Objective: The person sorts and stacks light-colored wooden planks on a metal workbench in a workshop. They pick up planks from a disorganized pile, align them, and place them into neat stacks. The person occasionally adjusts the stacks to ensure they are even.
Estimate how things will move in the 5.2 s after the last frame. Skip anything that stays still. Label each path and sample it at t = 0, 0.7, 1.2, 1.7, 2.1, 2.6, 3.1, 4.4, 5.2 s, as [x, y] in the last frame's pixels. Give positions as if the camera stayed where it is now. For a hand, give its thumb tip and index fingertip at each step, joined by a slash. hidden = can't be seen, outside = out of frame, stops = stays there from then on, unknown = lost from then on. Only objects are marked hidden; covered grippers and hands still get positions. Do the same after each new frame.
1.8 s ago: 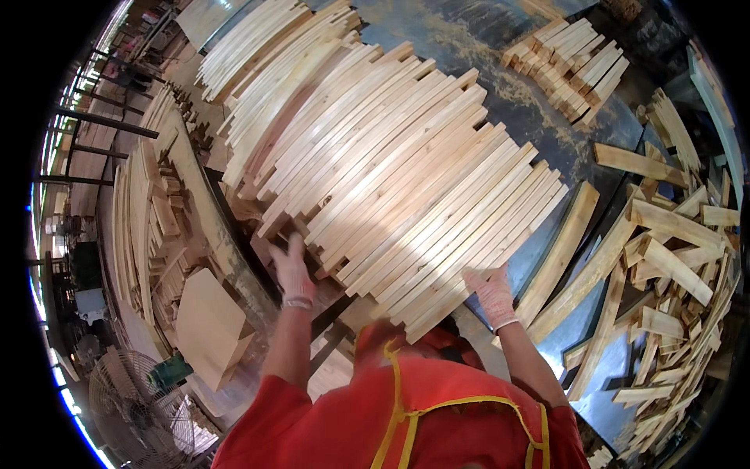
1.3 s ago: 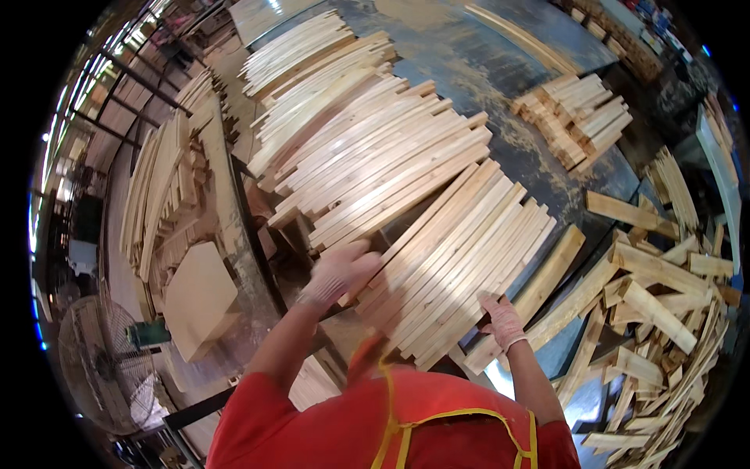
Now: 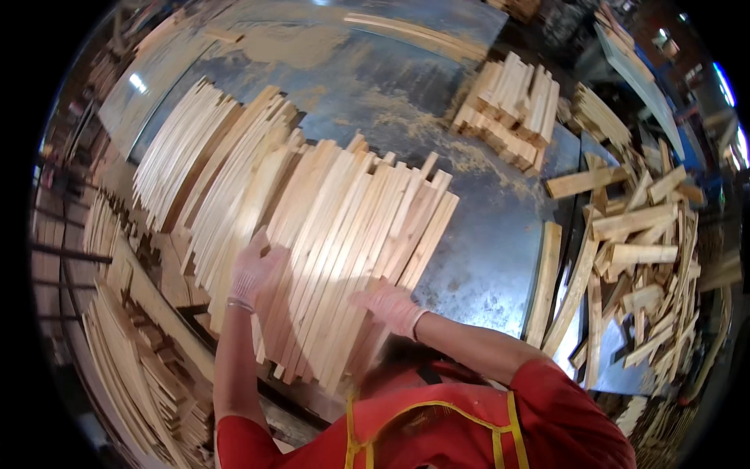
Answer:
light wooden plank: [544, 281] [522, 280] [458, 272] [420, 252] [423, 296] stops
light wooden plank: [572, 293] [544, 301] [484, 294] [426, 261] [433, 274] stops
tan wooden plank: hidden [616, 219] [616, 219] [616, 219] [616, 219] [611, 238] [545, 306] [534, 284] [462, 293]
wide knotty wooden plank: hidden [640, 249] [640, 249] [640, 249] [631, 247] [602, 264] [551, 312] [538, 298] [555, 274]
tan wooden plank: hidden hidden hidden [629, 224] [629, 224] [629, 224] [629, 224] [629, 224] [450, 271]
left hand: [279, 250]/[260, 227] [503, 328]/[494, 302] [442, 319]/[433, 308] [413, 318]/[410, 283] [579, 241]/[577, 206] [587, 270]/[577, 240] [499, 361]/[480, 355] [484, 352]/[471, 309] [447, 361]/[427, 330]
right hand: [352, 311]/[360, 293] [510, 313]/[527, 288] [471, 301]/[488, 276] [516, 286]/[523, 262] [628, 245]/[625, 257] [604, 267]/[603, 269] [549, 338]/[553, 327] [569, 317]/[574, 301] [461, 298]/[473, 282]

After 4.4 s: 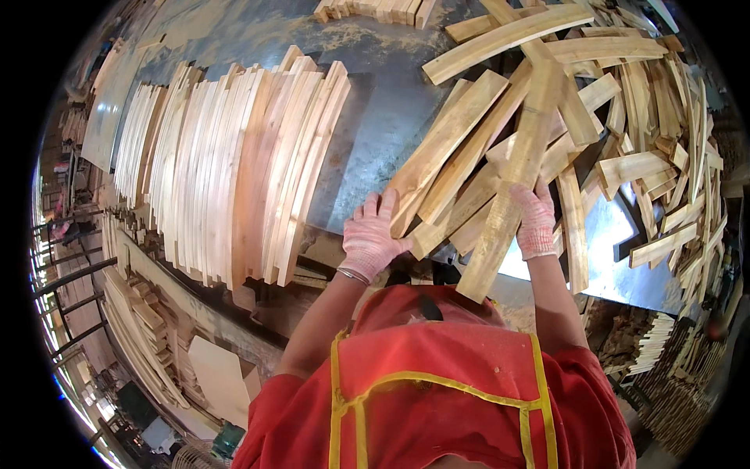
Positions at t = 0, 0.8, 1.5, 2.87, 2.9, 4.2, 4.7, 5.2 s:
tan wooden plank: [445, 143] [347, 167] [363, 179] [479, 23] [470, 24] [354, 167] [354, 167] hidden
wide knotty wooden plank: [516, 182] [539, 156] [539, 156] [539, 156] [539, 156] [539, 156] [539, 156] [476, 166]
tan wooden plank: [477, 143] [367, 167] [388, 166] [501, 70] [499, 71] [455, 128] [369, 165] [364, 175]
knotty tan wooden plank: hidden [538, 176] [538, 176] [538, 176] [538, 176] [538, 176] [538, 176] [519, 183]
golden wooden plank: hidden [451, 126] [451, 126] [451, 126] [451, 126] [526, 150] [374, 167] [373, 179]
left hand: [404, 238]/[375, 186] [352, 250]/[337, 219] [371, 260]/[341, 226] [439, 107]/[426, 89] [441, 121]/[432, 107] [414, 226]/[414, 208] [346, 244]/[327, 215] [458, 232]/[443, 218]
right hand: [514, 186]/[523, 166] [355, 175]/[378, 157] [397, 175]/[400, 171] [480, 108]/[495, 90] [480, 113]/[491, 98] [511, 170]/[542, 144] [393, 193]/[396, 158] [498, 203]/[496, 195]

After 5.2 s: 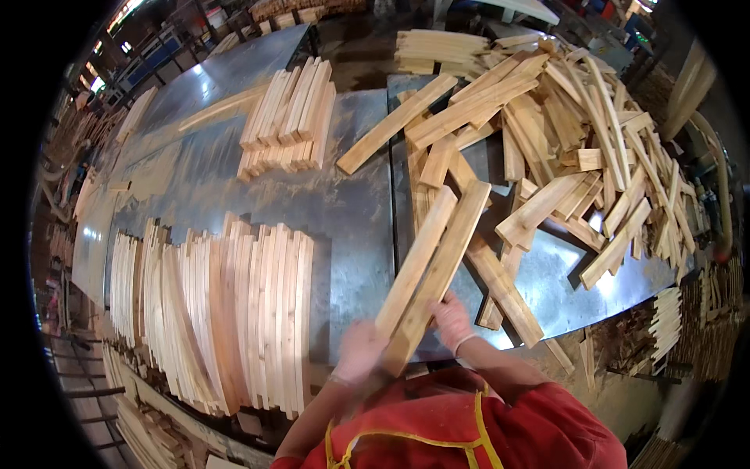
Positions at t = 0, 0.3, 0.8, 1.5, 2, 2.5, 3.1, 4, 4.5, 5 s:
wide knotty wooden plank: [415, 265] [345, 294] [366, 267] [297, 302] [297, 313] [297, 313] [297, 313] hidden hidden hidden
knotty tan wooden plank: [441, 273] [360, 289] [357, 278] [315, 302] [313, 310] [312, 318] [312, 318] hidden hidden hidden
smooth light wooden plank: [396, 123] [396, 123] [396, 123] [396, 123] [396, 123] [401, 195] [323, 297] stops
wide tan wooden plank: [472, 110] [472, 110] [472, 110] [472, 110] [472, 110] [475, 138] [453, 290] [381, 280] [332, 314] [333, 315]
yellowish wooden plank: hidden hidden hidden hidden hidden hidden [471, 183] [471, 183] [455, 238] [421, 240]
wide yellowish wooden plank: [420, 182] [420, 182] [419, 220] [466, 255] [554, 193] [554, 193] hidden hidden hidden hidden
left hand: [390, 339]/[378, 329] [369, 350]/[353, 353] [371, 343]/[350, 311] [344, 350]/[324, 321] [364, 195]/[338, 163] [401, 265]/[386, 245] [357, 358]/[332, 334] [404, 332]/[392, 319] [336, 352]/[307, 328] [425, 315]/[394, 291]
right hand: [425, 299]/[425, 291] [396, 276]/[401, 258] [435, 253]/[431, 223] [429, 344]/[426, 330] [565, 130]/[563, 139] [485, 115]/[481, 113] [455, 285]/[466, 264] [404, 369]/[396, 350] [464, 266]/[473, 239] [450, 253]/[455, 225]

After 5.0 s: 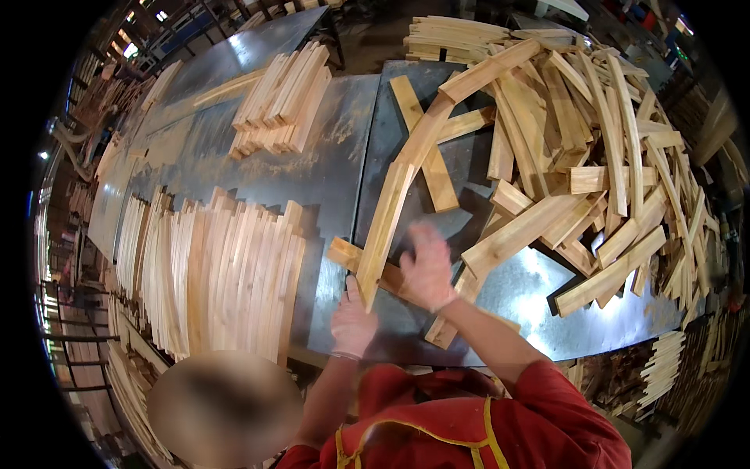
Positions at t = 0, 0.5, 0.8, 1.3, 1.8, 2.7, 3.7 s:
yellowish wooden plank: [384, 234] [298, 283] [283, 311] stops
tan wooden plank: [423, 135] [378, 180] [263, 285] [160, 281] [169, 289] stops
long orange-brown wooden plank: [393, 279] [393, 279] [393, 279] [402, 278] [303, 306] [316, 313] [316, 313]
thin pale wooden plank: hidden hidden hidden hidden [187, 267] [226, 319] hidden
left hand: [375, 312]/[349, 282] [296, 339]/[280, 316] [264, 339]/[249, 319] [167, 307]/[158, 300] [201, 313]/[192, 296] [213, 327]/[213, 322] [173, 335]/[161, 325]
right hand: [407, 254]/[418, 224] [387, 225]/[382, 227] [361, 340]/[350, 322] [427, 299]/[423, 258] [321, 321]/[333, 297] [321, 306]/[298, 263] [361, 356]/[361, 328]

